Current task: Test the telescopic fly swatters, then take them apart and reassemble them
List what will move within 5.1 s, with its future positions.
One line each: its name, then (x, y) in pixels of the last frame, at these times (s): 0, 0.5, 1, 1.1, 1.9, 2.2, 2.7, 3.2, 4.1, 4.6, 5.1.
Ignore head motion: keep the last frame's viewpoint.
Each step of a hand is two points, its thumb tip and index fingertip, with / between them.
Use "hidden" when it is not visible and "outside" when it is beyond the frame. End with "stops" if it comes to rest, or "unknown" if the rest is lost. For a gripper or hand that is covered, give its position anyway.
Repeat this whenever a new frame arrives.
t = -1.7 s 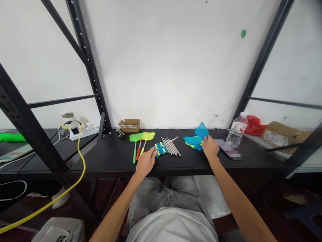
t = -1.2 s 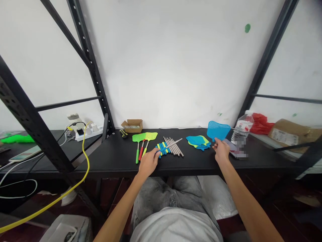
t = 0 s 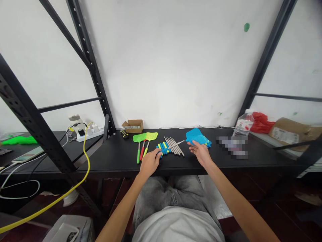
metal rod with blue handle: (170, 148) (170, 148) (170, 148) (170, 148) (170, 149) (170, 149) (169, 150) (168, 150) (168, 151) (167, 152) (144, 141)
blue swatter head: (196, 136) (196, 136) (195, 136) (196, 136) (196, 136) (195, 136) (194, 136) (193, 136) (192, 138) (190, 139) (152, 125)
left hand: (161, 152)/(162, 151) (161, 153)/(162, 152) (161, 153)/(162, 152) (161, 153)/(163, 152) (162, 154)/(163, 152) (161, 154)/(163, 153) (160, 153)/(162, 157) (161, 155)/(162, 153) (161, 154)/(163, 155) (164, 156)/(165, 153) (143, 147)/(147, 144)
right hand: (192, 141)/(191, 143) (191, 142)/(190, 144) (190, 142)/(189, 144) (191, 142)/(189, 144) (191, 142)/(190, 145) (191, 142)/(189, 146) (189, 144)/(186, 146) (188, 144)/(186, 149) (188, 145)/(185, 151) (185, 144)/(182, 150) (185, 144)/(182, 149)

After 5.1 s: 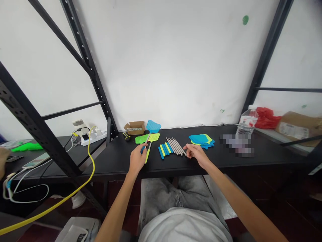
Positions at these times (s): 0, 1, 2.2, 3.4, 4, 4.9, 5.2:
metal rod with blue handle: (145, 143) (136, 155) (139, 153) stops
blue swatter head: (153, 126) (137, 139) (141, 137) stops
blue handle grip: (161, 153) (161, 153) (162, 149) (162, 147) (169, 152) (171, 157) (167, 153)
telescopic metal rod: (181, 147) (181, 147) (181, 146) (186, 140) (195, 137) (203, 145) (198, 146)
left hand: (145, 149)/(149, 145) (141, 156)/(138, 153) (164, 152)/(163, 148) (161, 154)/(162, 145) (163, 155)/(167, 151) (168, 160)/(169, 158) (164, 157)/(166, 156)
right hand: (187, 144)/(185, 149) (187, 144)/(184, 150) (186, 151)/(186, 151) (190, 143)/(191, 150) (191, 144)/(191, 146) (193, 142)/(187, 145) (189, 144)/(191, 145)

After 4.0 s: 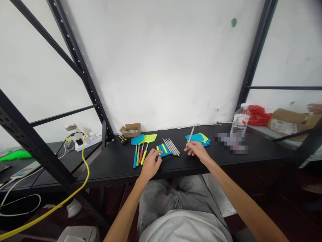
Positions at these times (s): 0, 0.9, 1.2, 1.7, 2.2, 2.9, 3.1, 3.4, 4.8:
telescopic metal rod: (190, 138) (199, 145) (194, 147) (190, 142) (189, 141) (185, 145) stops
left hand: (159, 157)/(164, 153) (164, 162)/(165, 160) (161, 159)/(162, 158) (159, 157)/(162, 154) (157, 156)/(162, 151) (160, 157)/(165, 152) (160, 157)/(166, 152) (161, 157)/(166, 152) (162, 159)/(166, 155)
right hand: (186, 144)/(187, 147) (189, 143)/(183, 145) (185, 144)/(186, 145) (188, 142)/(186, 140) (190, 141)/(187, 140) (185, 143)/(181, 145) (185, 143)/(181, 145) (184, 143)/(181, 146) (183, 144)/(179, 147)

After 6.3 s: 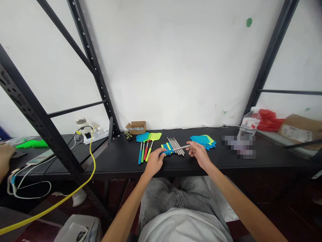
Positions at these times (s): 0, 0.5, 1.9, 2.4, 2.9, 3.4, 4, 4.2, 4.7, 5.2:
blue swatter head: (200, 139) (200, 139) (199, 140) (200, 140) (199, 140) (200, 141) (203, 143) (200, 147) (197, 145) (198, 144)
right hand: (191, 142)/(187, 143) (188, 145)/(186, 144) (205, 143)/(205, 142) (206, 145)/(208, 145) (207, 144)/(208, 143) (207, 138)/(208, 138) (207, 134)/(207, 132) (202, 137)/(203, 136) (197, 145)/(197, 139) (202, 149)/(200, 143)

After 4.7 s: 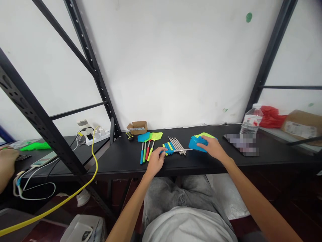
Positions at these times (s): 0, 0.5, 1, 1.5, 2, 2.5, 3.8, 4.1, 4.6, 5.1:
blue swatter head: (199, 143) (200, 143) (210, 141) (203, 142) (202, 140) (201, 143) stops
right hand: (198, 143)/(199, 138) (204, 147)/(202, 141) (210, 137)/(210, 133) (203, 141)/(203, 137) (203, 139)/(204, 138) (202, 142)/(203, 141) stops

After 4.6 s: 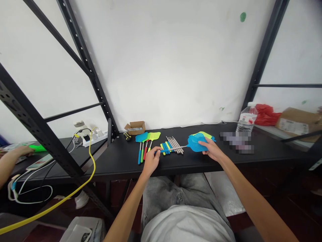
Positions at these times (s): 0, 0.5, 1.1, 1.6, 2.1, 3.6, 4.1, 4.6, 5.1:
blue swatter head: (198, 142) (197, 142) (196, 143) (196, 143) (195, 142) (156, 135) stops
telescopic metal rod: hidden hidden hidden hidden hidden (178, 144) (178, 144) (180, 145) (184, 139)
left hand: (160, 150)/(163, 150) (162, 151)/(165, 152) (163, 152)/(167, 152) (166, 154)/(168, 152) (167, 155)/(169, 151) (167, 156)/(166, 148) (166, 155)/(165, 151) stops
right hand: (198, 142)/(199, 140) (198, 141)/(198, 140) (197, 143)/(198, 141) (196, 142)/(197, 142) (197, 140)/(197, 139) (191, 146)/(188, 144) (185, 149)/(184, 150) (186, 151)/(188, 153) (191, 142)/(190, 148)

